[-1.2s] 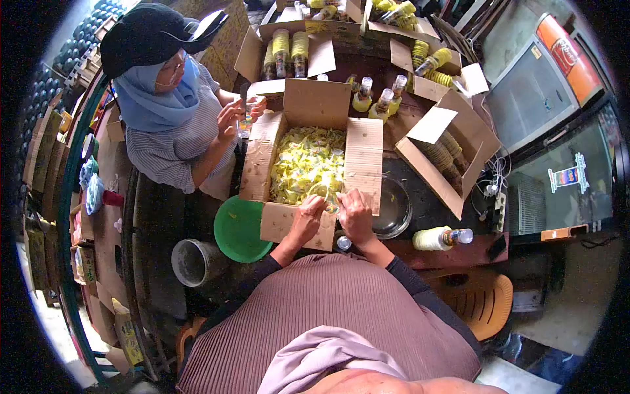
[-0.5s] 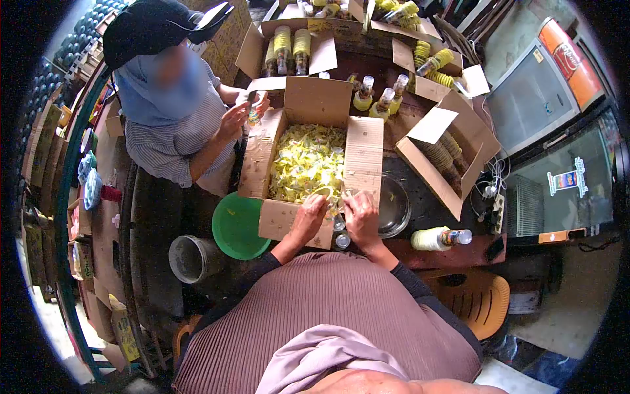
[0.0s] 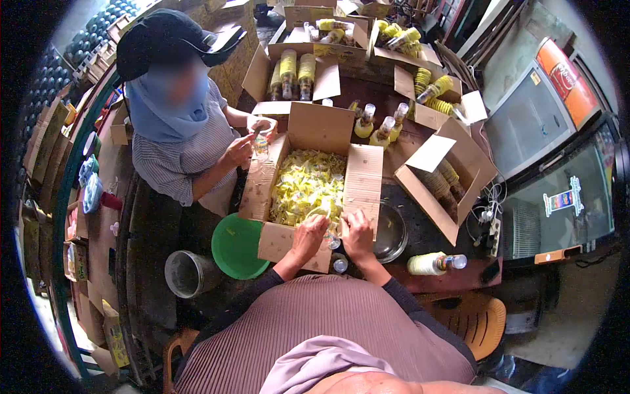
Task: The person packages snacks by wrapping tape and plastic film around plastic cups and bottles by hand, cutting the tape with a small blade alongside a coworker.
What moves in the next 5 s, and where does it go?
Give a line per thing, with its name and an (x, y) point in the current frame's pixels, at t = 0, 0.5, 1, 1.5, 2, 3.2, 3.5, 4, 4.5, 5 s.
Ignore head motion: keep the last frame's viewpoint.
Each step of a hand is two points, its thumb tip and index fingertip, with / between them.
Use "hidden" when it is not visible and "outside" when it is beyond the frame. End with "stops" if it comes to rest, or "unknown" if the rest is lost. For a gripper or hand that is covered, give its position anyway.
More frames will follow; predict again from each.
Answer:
small knife: (341, 217) (340, 220) (341, 218) (330, 213) (338, 219) (329, 210) (333, 210) (334, 213) (341, 218) (334, 211)

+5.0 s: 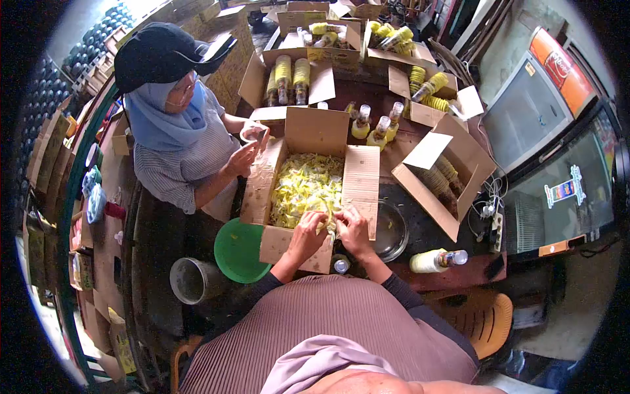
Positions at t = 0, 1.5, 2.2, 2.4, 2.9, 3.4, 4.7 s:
small knife: (332, 212) (341, 219) (333, 209) (343, 209) (340, 216) (347, 222) (347, 222)
clear plastic cup: (328, 223) (330, 226) (329, 233) (322, 222) (318, 224) (327, 239) hidden
yellow cup rim ring: (319, 211) (318, 217) (321, 219) (321, 219) (317, 221) (309, 219) (446, 257)
left hand: (325, 222)/(325, 214) (324, 227)/(323, 220) (323, 225)/(323, 222) (322, 234)/(327, 226) (319, 234)/(323, 227) (311, 231)/(313, 226) (332, 247)/(334, 242)
right hand: (336, 217)/(336, 214) (345, 226)/(345, 221) (333, 220)/(334, 216) (344, 217)/(345, 213) (335, 222)/(333, 227) (357, 224)/(356, 222) (451, 245)/(462, 246)

